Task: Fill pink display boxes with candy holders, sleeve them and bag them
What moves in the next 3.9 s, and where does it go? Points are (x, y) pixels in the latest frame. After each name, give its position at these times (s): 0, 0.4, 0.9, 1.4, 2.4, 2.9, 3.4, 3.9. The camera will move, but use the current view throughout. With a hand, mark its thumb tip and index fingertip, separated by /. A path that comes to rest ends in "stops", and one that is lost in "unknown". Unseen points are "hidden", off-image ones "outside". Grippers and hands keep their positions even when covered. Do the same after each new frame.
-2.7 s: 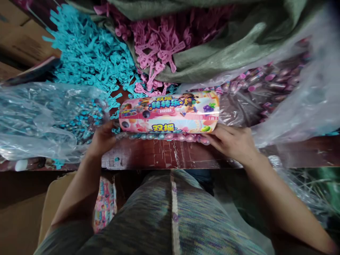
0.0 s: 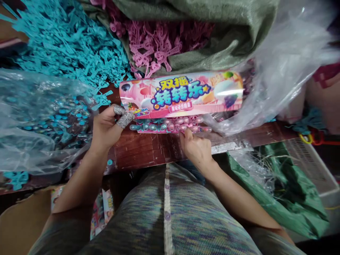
pink candy display box with printed cover: (178, 105) (172, 111) (174, 107) (172, 110) (172, 113) (172, 111) stops
left hand: (131, 117)/(126, 119) (128, 117)/(124, 119) (129, 113)/(122, 115) (128, 122)/(126, 126) (136, 128)/(138, 126) (133, 126)/(132, 129) (136, 126)/(135, 127) (135, 127)/(133, 130)
right hand: (182, 134)/(185, 134) (212, 126)/(214, 121) (210, 119)/(213, 116) (205, 124)/(204, 124) (203, 127)/(204, 129) (201, 124)/(201, 123) (199, 124)/(199, 124) (199, 124)/(197, 123)

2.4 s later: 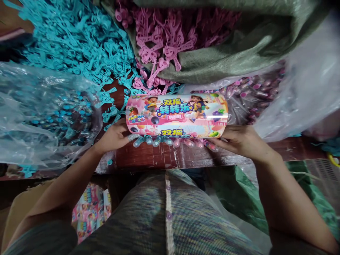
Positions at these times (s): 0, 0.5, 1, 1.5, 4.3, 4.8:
pink candy display box with printed cover: (177, 119) (178, 116) (177, 115) (175, 114) hidden (183, 142)
right hand: (210, 139)/(212, 141) (209, 134)/(209, 133) (206, 134)/(206, 132) (206, 132)/(205, 131) outside/(328, 72) outside

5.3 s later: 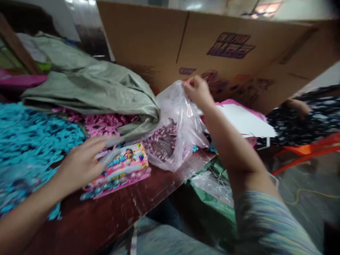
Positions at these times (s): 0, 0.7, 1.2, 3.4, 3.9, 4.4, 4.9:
pink candy display box with printed cover: (120, 170) (120, 170) (120, 170) (120, 170) (144, 230) (141, 216) (144, 208)
clear plastic wrapping bag: (187, 110) (183, 96) (190, 105) (146, 241) outside (157, 254) (156, 245)
left hand: (117, 150)/(122, 140) (197, 121)/(187, 105) (157, 99)/(164, 98) (105, 230)/(105, 217) outside outside outside
right hand: (183, 81)/(183, 85) (195, 62)/(198, 67) (220, 69)/(230, 50) unknown

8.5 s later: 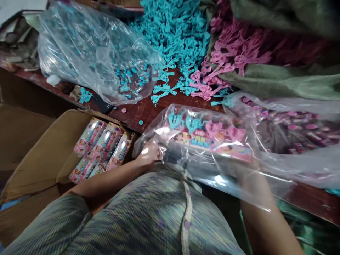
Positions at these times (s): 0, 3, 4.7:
pink candy display box with printed cover: (208, 135) (195, 126) (202, 145)
clear plastic wrapping bag: (207, 150) (186, 133) (200, 154)

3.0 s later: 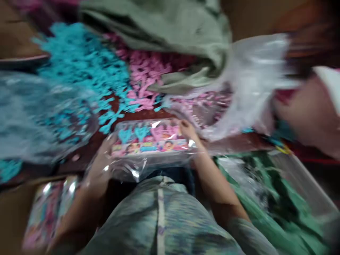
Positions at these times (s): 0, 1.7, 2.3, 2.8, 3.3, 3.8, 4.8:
pink candy display box with printed cover: (150, 139) (161, 153) hidden hidden (168, 156) (164, 155) (162, 134)
clear plastic wrapping bag: (146, 149) (163, 162) hidden hidden (168, 156) (164, 155) (161, 130)

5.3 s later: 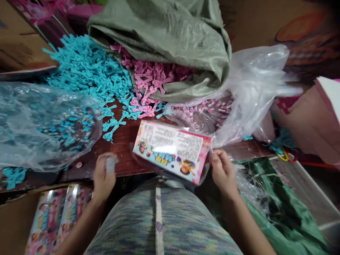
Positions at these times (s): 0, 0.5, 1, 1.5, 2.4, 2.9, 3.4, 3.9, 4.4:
pink candy display box with printed cover: (172, 150) (178, 143) (158, 144) (164, 145) (162, 146) (160, 157) (154, 157) (146, 155) (147, 154)
clear plastic wrapping bag: (171, 152) (177, 146) (159, 148) (165, 147) (165, 148) (163, 157) (157, 157) (146, 153) (151, 153)
left hand: (114, 165)/(115, 162) (139, 142)/(142, 142) (120, 150)/(120, 143) (123, 139)/(127, 135) (106, 135)/(108, 137) (107, 160)/(103, 163) (131, 176)/(129, 178) (124, 181)/(131, 174) (113, 157)/(115, 155)
right hand: (210, 155)/(210, 162) (199, 150)/(198, 153) (199, 144)/(205, 153) (194, 136)/(198, 139) (207, 130)/(213, 133) (210, 144)/(215, 144) (166, 174)/(147, 170) (147, 166)/(139, 164) (133, 133)/(134, 126)

